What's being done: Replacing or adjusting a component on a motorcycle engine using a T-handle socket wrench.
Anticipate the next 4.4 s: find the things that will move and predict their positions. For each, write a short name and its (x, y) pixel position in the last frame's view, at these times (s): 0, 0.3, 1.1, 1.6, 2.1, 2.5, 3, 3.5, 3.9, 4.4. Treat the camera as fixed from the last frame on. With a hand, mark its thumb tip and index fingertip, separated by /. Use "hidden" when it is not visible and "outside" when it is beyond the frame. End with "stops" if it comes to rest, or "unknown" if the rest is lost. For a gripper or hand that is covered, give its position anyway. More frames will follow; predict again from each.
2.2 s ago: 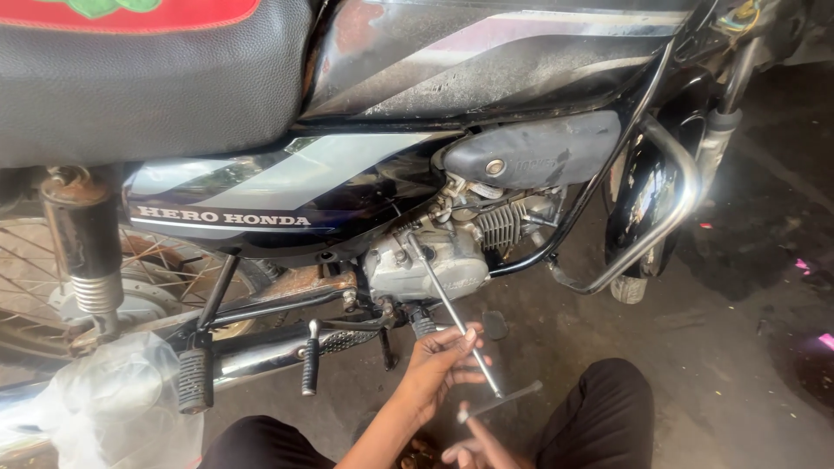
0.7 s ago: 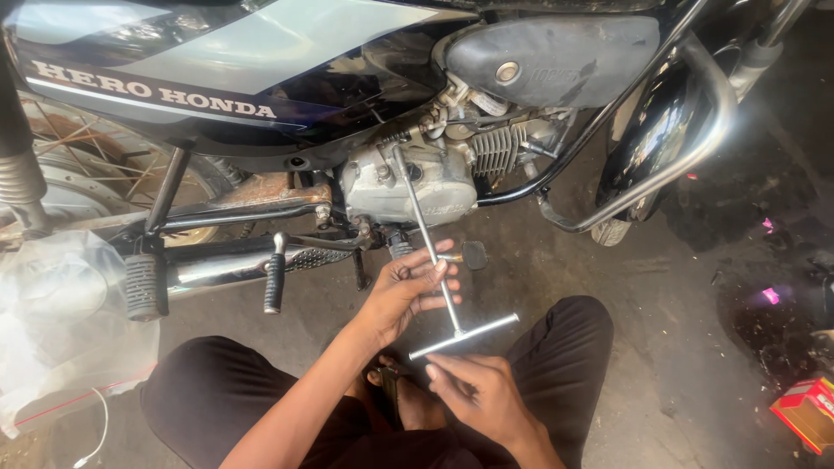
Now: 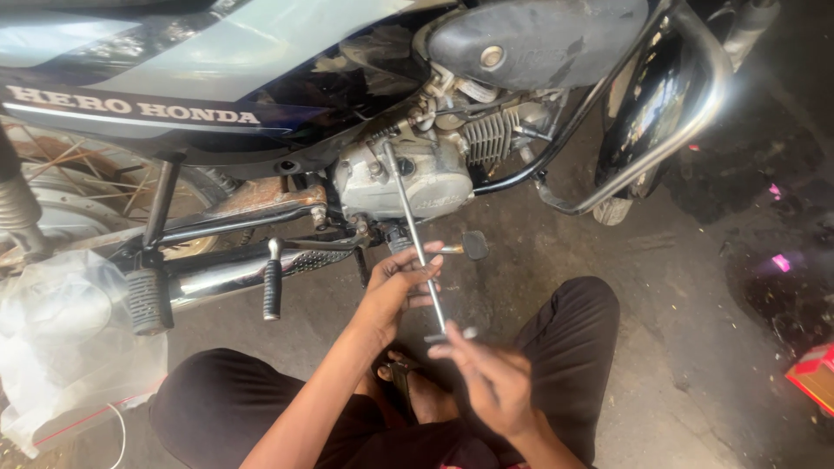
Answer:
steel T-handle socket wrench: (418, 251) (423, 250) (425, 247) (420, 252) (418, 251) (414, 250) (417, 246) (428, 240) stops
left hand: (437, 266)/(441, 247) (437, 263)/(441, 250) (440, 262)/(442, 272) (429, 268)/(442, 271) (424, 249)/(443, 261) (418, 247)/(443, 257) (424, 245)/(449, 249) (439, 250)/(450, 245) (448, 258)/(447, 250) (432, 251)/(447, 251)
right hand: (454, 357)/(441, 328) (470, 337)/(465, 312) (430, 349)/(496, 286) (474, 307)/(428, 306) (423, 360)/(417, 316) (436, 331)/(418, 323) (438, 323)/(434, 288) (477, 278)/(443, 287) (493, 266)/(459, 257) (482, 278)/(483, 254)

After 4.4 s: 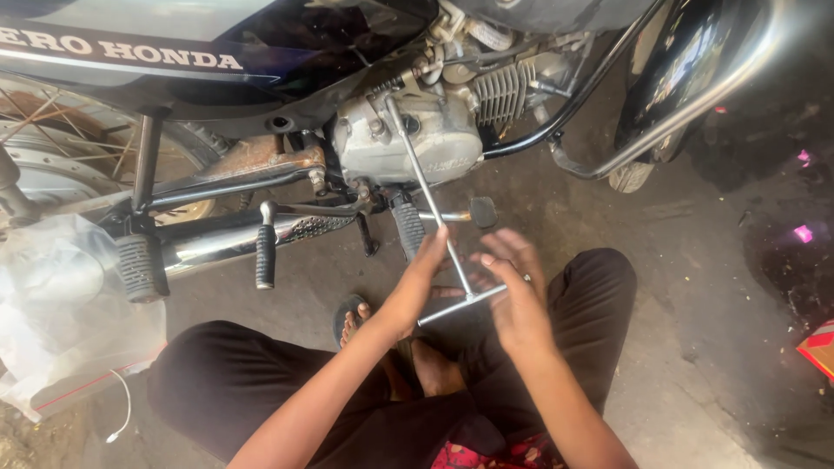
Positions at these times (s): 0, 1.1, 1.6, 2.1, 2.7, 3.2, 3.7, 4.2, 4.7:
steel T-handle socket wrench: (437, 216) (425, 207) (426, 211) (426, 212) (422, 221) (427, 233) (428, 237) (430, 246) (427, 234)
left hand: (441, 230)/(454, 228) (445, 274)/(423, 237) (465, 292)/(443, 254) (465, 291)/(449, 261) (450, 309)/(461, 307) (449, 324)/(464, 325) (448, 321)/(465, 320) (443, 312)/(455, 315) (453, 282)/(474, 294)
right hand: (493, 260)/(494, 233) (472, 256)/(454, 230) (468, 241)/(460, 243) (458, 248)/(457, 247) (473, 236)/(457, 260) (485, 241)/(456, 265) (480, 242)/(454, 271) (475, 243)/(452, 275) (478, 250)/(459, 255)

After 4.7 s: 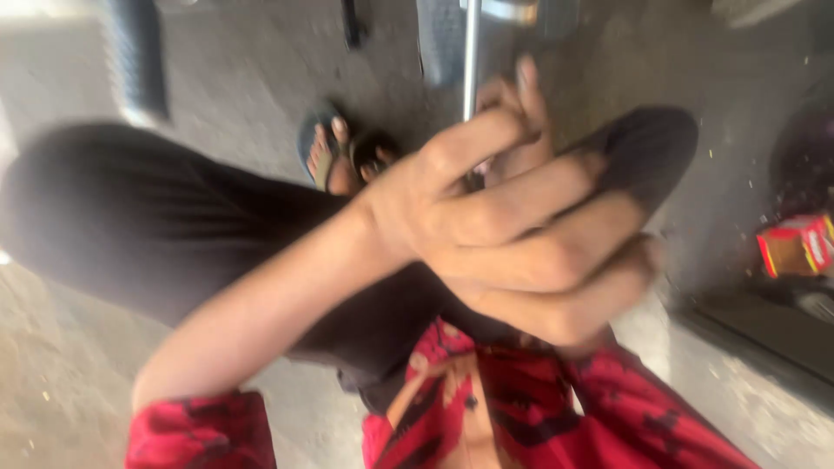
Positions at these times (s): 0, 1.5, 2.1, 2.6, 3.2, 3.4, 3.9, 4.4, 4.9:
steel T-handle socket wrench: (470, 55) (530, 127) (541, 18) outside outside outside (542, 23) (527, 60) (485, 187)
left hand: (565, 194)/(633, 246) (558, 185)/(592, 206) (591, 166)/(618, 190) (585, 105)/(620, 105) (574, 111)/(601, 108) (573, 110)/(602, 109) (580, 135)/(614, 141) (566, 152)/(605, 148) (505, 73)/(475, 31)
right hand: (564, 109)/(510, 105) (602, 225)/(607, 219) (584, 165)/(596, 151) (547, 79)/(562, 59) (540, 93)/(559, 66) (547, 124)/(567, 95) (624, 136)/(663, 74) (641, 172)/(687, 75) (475, 219)/(506, 149)

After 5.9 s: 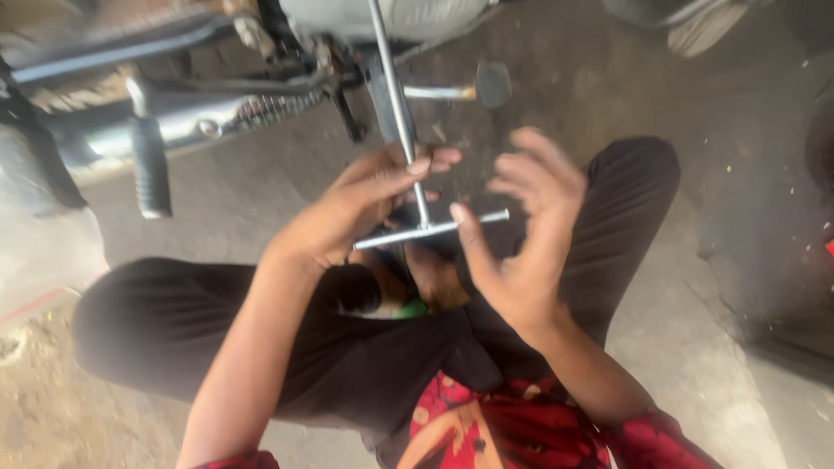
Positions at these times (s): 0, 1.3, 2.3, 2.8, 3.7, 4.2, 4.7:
steel T-handle socket wrench: (396, 102) (388, 68) (396, 65) (389, 73) (379, 79) stops
left hand: (417, 160)/(445, 150) (380, 117)/(411, 160) (386, 122)/(434, 162) (381, 127)/(419, 167) (409, 181)/(448, 166) (412, 181)/(450, 166) (411, 187)/(441, 165)
right hand: (468, 202)/(510, 156) (416, 248)/(429, 226) (402, 254)/(412, 226) (401, 259)/(411, 224) (402, 252)/(409, 223) (395, 252)/(403, 222) (390, 252)/(407, 219)

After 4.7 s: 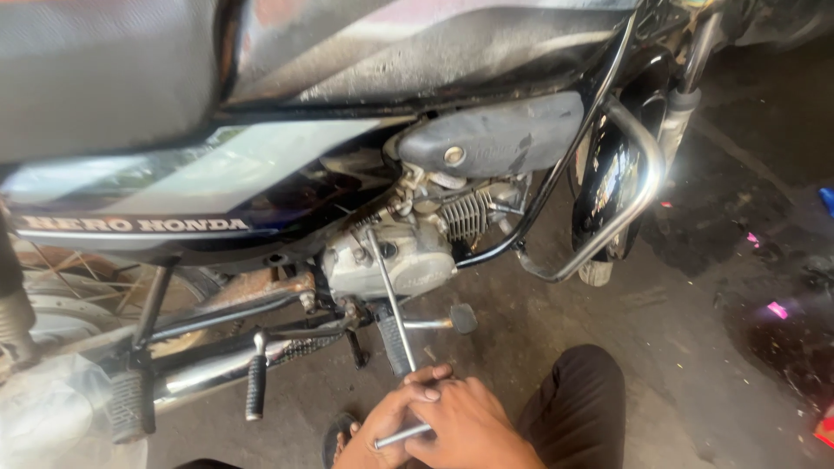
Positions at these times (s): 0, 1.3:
left hand: (427, 393)/(447, 375) (431, 417)/(441, 388)

